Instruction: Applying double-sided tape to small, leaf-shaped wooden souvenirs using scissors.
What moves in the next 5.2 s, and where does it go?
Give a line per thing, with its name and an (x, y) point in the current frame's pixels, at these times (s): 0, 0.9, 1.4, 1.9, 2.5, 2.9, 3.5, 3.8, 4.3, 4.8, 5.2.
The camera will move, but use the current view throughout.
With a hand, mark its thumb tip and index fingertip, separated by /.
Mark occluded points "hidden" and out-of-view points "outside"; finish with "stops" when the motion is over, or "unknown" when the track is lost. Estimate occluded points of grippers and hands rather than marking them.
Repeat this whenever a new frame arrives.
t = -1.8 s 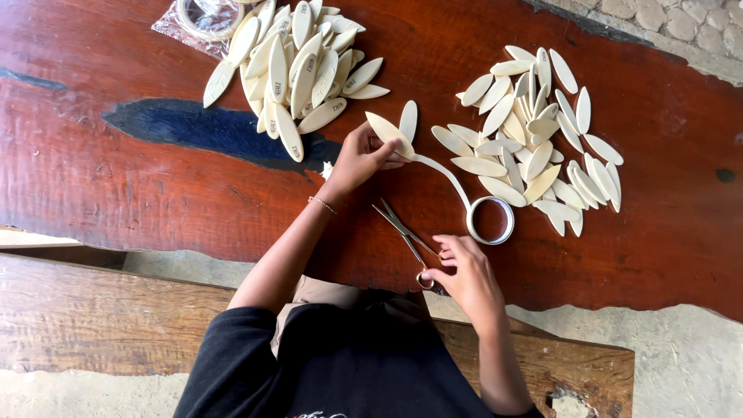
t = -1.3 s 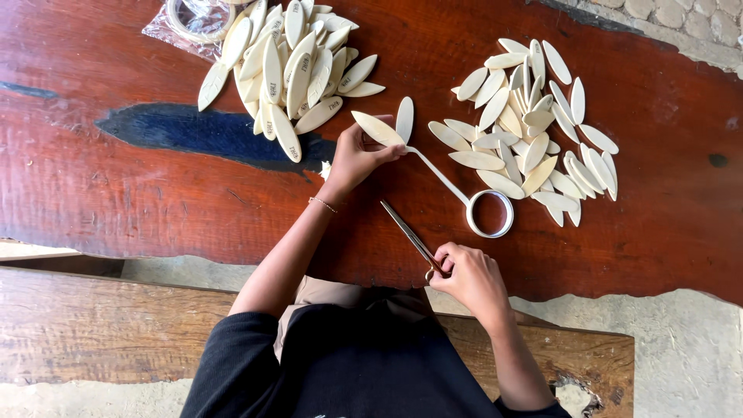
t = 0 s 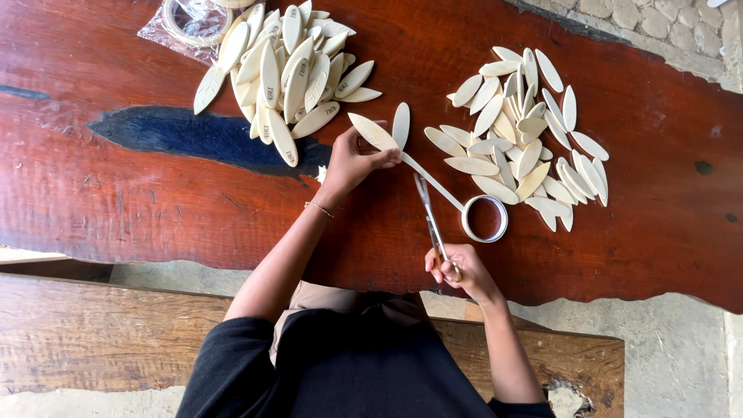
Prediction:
metal scissors with gold handles: (437, 235) (417, 213) (415, 214) (402, 242) (389, 235) stops
left hand: (397, 153)/(387, 124) (396, 147)/(383, 123) (394, 147)/(386, 126) (388, 144)/(387, 125) (392, 147)/(394, 130) (389, 150)/(395, 138) (386, 144)/(392, 136) (388, 145)/(393, 137) stops
right hand: (440, 265)/(428, 268) (408, 240)/(410, 247) (407, 240)/(412, 251) (411, 274)/(420, 251) (465, 190)/(453, 190) (446, 197)/(424, 205) (428, 191)/(401, 188) (469, 198)/(449, 206) (452, 205)/(437, 202) (452, 209)/(447, 204) (443, 212)/(445, 208)

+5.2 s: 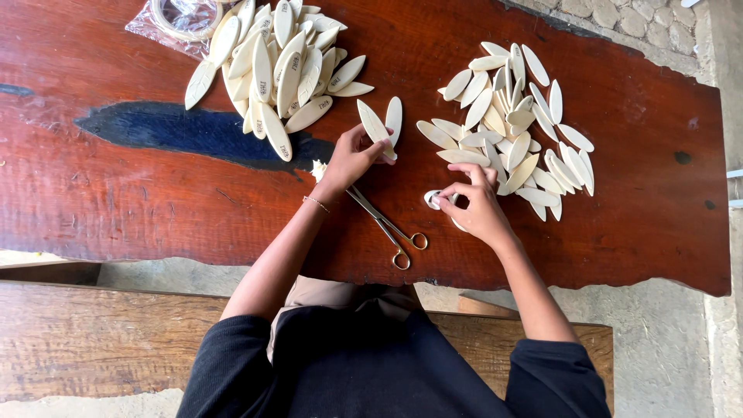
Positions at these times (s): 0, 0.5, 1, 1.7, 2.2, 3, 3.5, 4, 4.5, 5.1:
roll of double-sided tape: (469, 212) (476, 206) (482, 206) (454, 201) (458, 199) (458, 191) (459, 191) stops
leaf-shaped wooden piece: (374, 127) (400, 156) (392, 153) (364, 132) (378, 136) (395, 135) stops
left hand: (388, 140)/(392, 134) (417, 167)/(415, 173) (415, 173)/(413, 160) (395, 133)/(390, 131) (380, 114)/(399, 132) (400, 137)/(408, 127) (397, 136)/(407, 130) (399, 128)/(402, 132) (405, 135)/(409, 131) (399, 131)/(406, 126)
right hand: (439, 203)/(441, 199) (443, 191)/(439, 186) (417, 176)/(424, 162) (425, 150)/(423, 137) (405, 137)/(403, 137) (398, 133)/(403, 134) (401, 136)/(408, 137) (406, 136)/(412, 138) (403, 137)/(408, 140) (406, 136)/(411, 132)

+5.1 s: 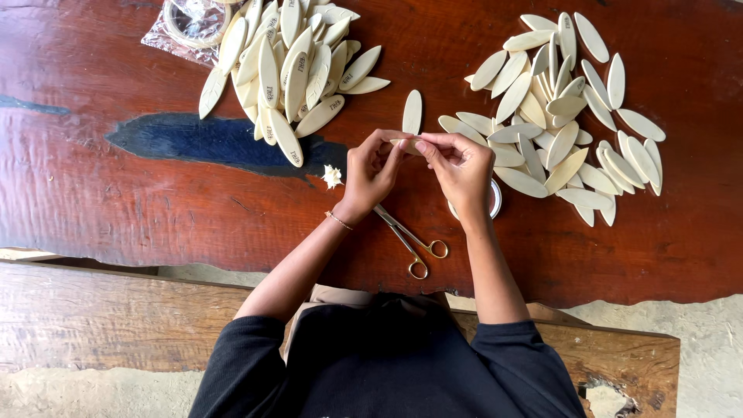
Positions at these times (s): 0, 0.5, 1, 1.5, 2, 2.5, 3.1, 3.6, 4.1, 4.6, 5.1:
roll of double-sided tape: (476, 199) (476, 199) (468, 198) (470, 197) (469, 199) (472, 194) (464, 190) (465, 190) (463, 189) (462, 187) (476, 195)
leaf-shaped wooden piece: (406, 146) (404, 148) (404, 148) (403, 147) (402, 144) (398, 143) (397, 145) (397, 146) (397, 152) (397, 155) (399, 166)
left hand: (406, 139)/(413, 133) (414, 144)/(417, 136) (410, 145)/(409, 136) (416, 149)/(409, 139) (406, 145)/(386, 131) (420, 149)/(415, 132) (412, 145)/(405, 134) (412, 145)/(406, 137) (414, 153)/(419, 146) (414, 156)/(414, 155) (411, 164)/(412, 160)
right hand: (417, 142)/(423, 137) (416, 142)/(423, 139) (422, 141)/(426, 138) (420, 142)/(424, 133) (423, 142)/(427, 135) (422, 141)/(424, 135) (429, 144)/(430, 135) (429, 142)/(430, 134) (424, 150)/(422, 145) (425, 159)/(430, 133) (472, 219)/(479, 216)

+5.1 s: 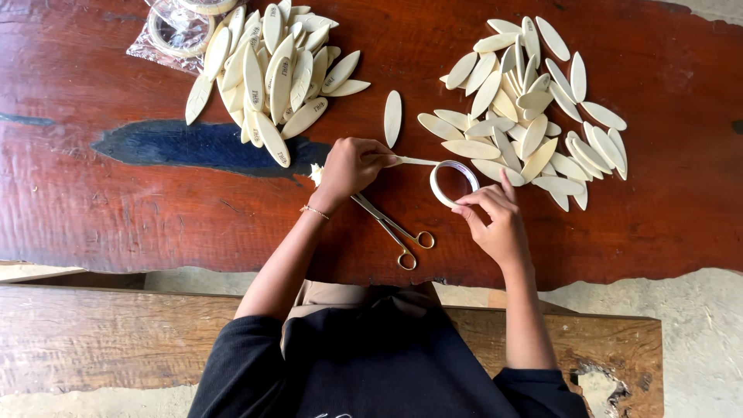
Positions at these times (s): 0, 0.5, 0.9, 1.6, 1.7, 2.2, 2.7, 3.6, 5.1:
metal scissors with gold handles: (391, 228) (391, 228) (398, 235) (401, 247) (393, 239) (386, 225) (383, 221) (441, 182) (419, 112)
roll of double-sided tape: (454, 183) (488, 200) (476, 197) stops
leaf-shaped wooden piece: (381, 161) (382, 176) (381, 176) (372, 186) (373, 185) (369, 188) (377, 177) (405, 201) (403, 128)
left hand: (392, 159)/(393, 155) (390, 172)/(392, 169) (392, 175)/(394, 169) (386, 173)/(389, 172) (387, 175)/(388, 174) (386, 176)/(384, 176) (393, 162)/(391, 164) (411, 208)/(411, 179) (409, 134)/(409, 113)
right hand: (452, 208)/(459, 205) (467, 217)/(477, 214) (418, 266)/(419, 240) (399, 269)/(375, 282) (383, 259)/(365, 270) (370, 249)/(363, 258) (376, 236)/(358, 259) (404, 214)/(409, 219) (394, 151)/(407, 159)

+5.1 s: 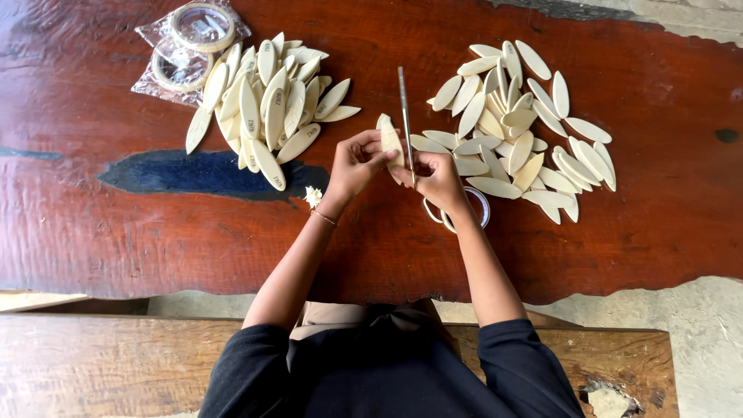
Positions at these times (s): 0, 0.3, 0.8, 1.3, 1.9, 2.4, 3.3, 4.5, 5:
metal scissors with gold handles: (407, 132) (417, 128) (415, 130) (413, 125) (452, 118) (442, 150) (410, 184) (418, 198) (418, 201)
leaf-shaped wooden piece: (392, 149) (398, 146) (396, 150) (386, 140) (404, 161) (387, 158) (386, 165) (378, 155) (375, 155)
left hand: (399, 154)/(398, 134) (402, 159)/(408, 142) (404, 161)/(406, 144) (397, 142)/(399, 130) (407, 161)/(405, 146) (395, 150)/(393, 142) (396, 156)/(396, 148) (390, 155)/(385, 139) (392, 161)/(385, 145)
right hand: (385, 170)/(398, 177) (389, 162)/(401, 177) (390, 169)/(401, 179) (392, 160)/(397, 156) (420, 145)/(419, 147) (420, 172)/(417, 182) (387, 219)/(397, 228) (398, 230)/(411, 239) (400, 242)/(410, 241)

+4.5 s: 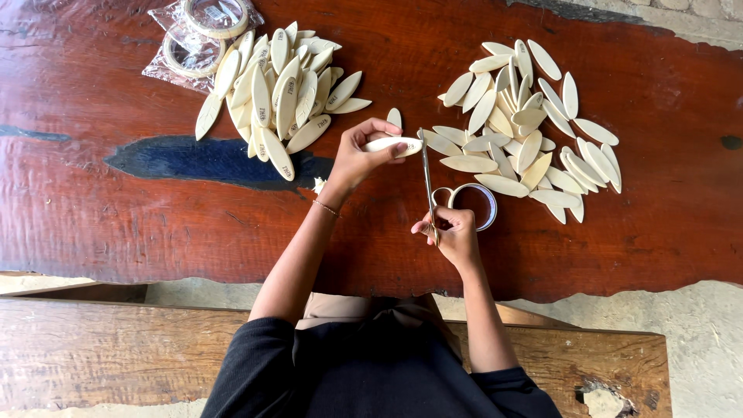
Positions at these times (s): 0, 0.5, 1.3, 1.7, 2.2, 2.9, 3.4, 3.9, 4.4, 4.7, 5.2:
metal scissors with gold handles: (430, 190) (429, 194) (451, 185) (422, 177) (423, 176) (428, 185) (434, 186) (432, 186) (437, 188) (430, 196) (423, 206)
leaf-shaped wooden piece: (392, 146) (389, 145) (395, 149) (405, 154) (405, 155) (402, 152) (394, 144) (404, 142) (394, 128) (275, 79) (276, 77)
left hand: (405, 146)/(400, 130) (407, 152)/(400, 136) (401, 146)/(401, 138) (405, 148)/(404, 140) (407, 151)/(405, 142) (410, 151)/(408, 140) (402, 147)/(394, 131) (410, 147)/(412, 150) (399, 145)/(391, 117) (269, 93)/(280, 78) (353, 188)/(368, 183)
right hand: (409, 222)/(421, 232) (410, 234)/(419, 234) (420, 221)/(428, 230) (393, 212)/(402, 218) (395, 208)/(405, 219) (401, 217)/(406, 222) (409, 220)/(417, 230) (408, 218)/(408, 221) (413, 215)/(412, 227) (405, 224)/(407, 235) (415, 237)/(436, 208)

